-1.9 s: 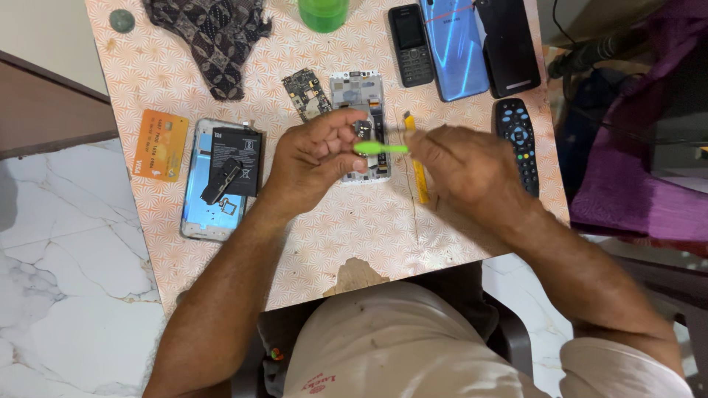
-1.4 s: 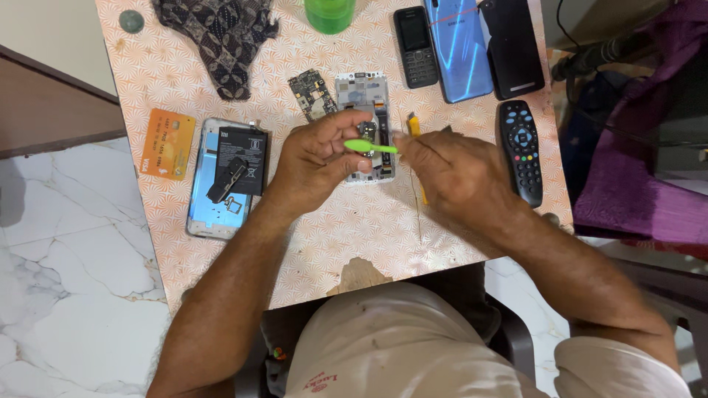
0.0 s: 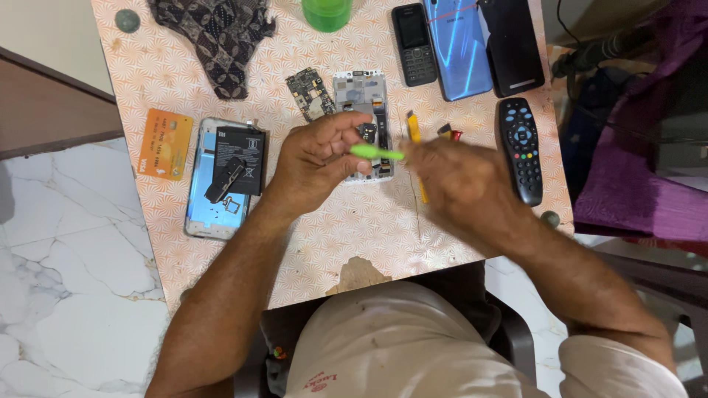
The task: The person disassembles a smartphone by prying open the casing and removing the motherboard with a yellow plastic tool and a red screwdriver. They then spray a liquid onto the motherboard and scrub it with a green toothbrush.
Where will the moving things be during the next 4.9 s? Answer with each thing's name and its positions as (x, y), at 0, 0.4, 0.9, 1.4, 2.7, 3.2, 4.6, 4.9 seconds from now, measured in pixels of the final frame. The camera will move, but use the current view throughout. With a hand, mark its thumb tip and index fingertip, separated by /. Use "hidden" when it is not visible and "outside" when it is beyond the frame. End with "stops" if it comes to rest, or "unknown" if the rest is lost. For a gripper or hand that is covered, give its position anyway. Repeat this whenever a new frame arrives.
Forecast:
green toothbrush: (379, 154) (386, 157) (393, 137) (373, 147) (386, 139) (400, 141) (407, 156) (418, 149)
small narrow phone circuit board: (366, 137) (365, 137) (364, 142) (364, 135) (360, 152) (363, 153) (369, 156) (375, 165)
left hand: (367, 163)/(368, 117) (366, 161)/(367, 114) (367, 163)/(368, 116) (364, 157)/(366, 115) (354, 164)/(364, 135) (359, 170)/(363, 135) (357, 183)/(362, 133) (363, 192)/(369, 136)
right hand: (420, 159)/(407, 144) (424, 159)/(410, 148) (421, 154)/(410, 134) (417, 145)/(407, 128) (400, 145)/(398, 119) (439, 158)/(425, 135) (445, 152)/(436, 135) (449, 154)/(450, 135)

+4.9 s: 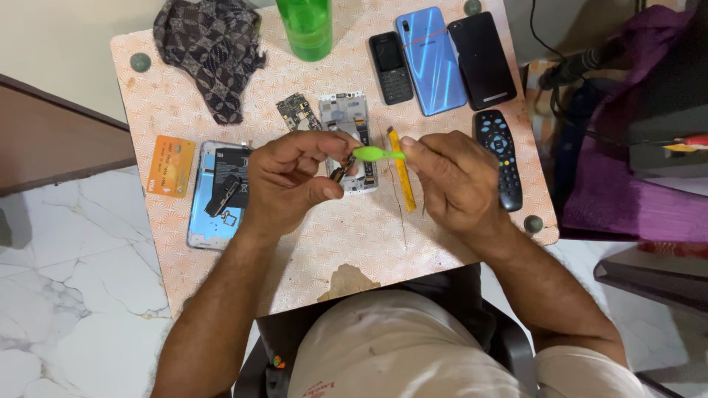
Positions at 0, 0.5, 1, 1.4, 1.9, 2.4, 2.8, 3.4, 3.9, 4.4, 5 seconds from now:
green toothbrush: (383, 155) (394, 150) (378, 161) (385, 164) (387, 161) (393, 160) (394, 156) (386, 179) (384, 179) (392, 181) (389, 174)
small narrow phone circuit board: (343, 169) (348, 170) (346, 172) (349, 174) (349, 175) (350, 175) (348, 175) (347, 189) (347, 188) (355, 187) (364, 195)
left hand: (334, 193)/(338, 145) (340, 197)/(344, 146) (339, 194)/(343, 147) (341, 193)/(346, 147) (340, 193)/(350, 149) (341, 195)/(351, 152) (339, 198)/(348, 152) (338, 206)/(352, 164) (340, 206)/(351, 163) (345, 211)/(353, 165) (375, 219)/(341, 134)
right hand: (412, 158)/(406, 140) (418, 162)/(410, 145) (411, 163)/(405, 147) (419, 161)/(409, 145) (420, 157)/(410, 149) (420, 159)/(410, 149) (431, 159)/(414, 147) (421, 171)/(411, 160) (425, 168)/(411, 156) (432, 171)/(417, 159) (428, 178)/(406, 163)

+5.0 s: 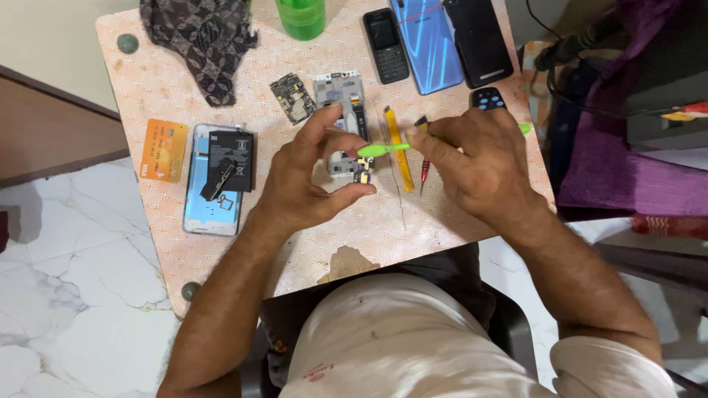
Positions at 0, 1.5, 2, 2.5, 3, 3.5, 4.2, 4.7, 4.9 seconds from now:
green toothbrush: (388, 148) (425, 142) (418, 144) (407, 146) (400, 146) (403, 137) (378, 154) (385, 144) (378, 146)
small narrow phone circuit board: (364, 169) (369, 168) (365, 163) (368, 168) (360, 169) (359, 162) stops
left hand: (375, 195)/(339, 105) (381, 189)/(343, 126) (381, 188)/(338, 121) (370, 192)/(341, 107) (357, 189)/(344, 116) (354, 185)/(342, 116) (352, 177)/(336, 114) stops
right hand: (428, 151)/(406, 135) (465, 133)/(445, 126) (461, 136)/(438, 127) (449, 138)/(428, 130) (439, 138)/(421, 131) (440, 137)/(424, 124) (393, 175)/(389, 144) (394, 168)/(391, 140) (395, 166)/(393, 140)

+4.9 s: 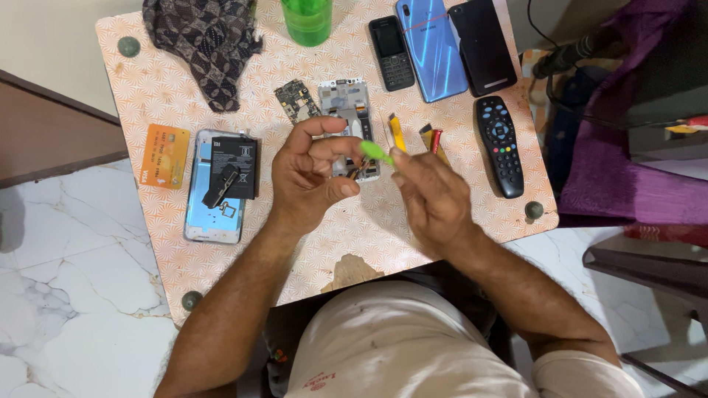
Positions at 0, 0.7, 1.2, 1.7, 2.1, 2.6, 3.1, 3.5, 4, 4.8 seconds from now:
green toothbrush: (382, 156) (380, 157) (384, 159) (404, 145) (382, 163) (392, 145) (382, 152) (375, 154) (390, 154) (379, 152)
right hand: (398, 175)/(397, 151) (397, 175)/(393, 149) (408, 174)/(399, 153) (419, 166)/(409, 146) (408, 175)/(399, 152) (406, 174)/(407, 142) (393, 178)/(388, 150) (395, 178)/(388, 150) (402, 174)/(402, 148) (387, 179)/(389, 152)

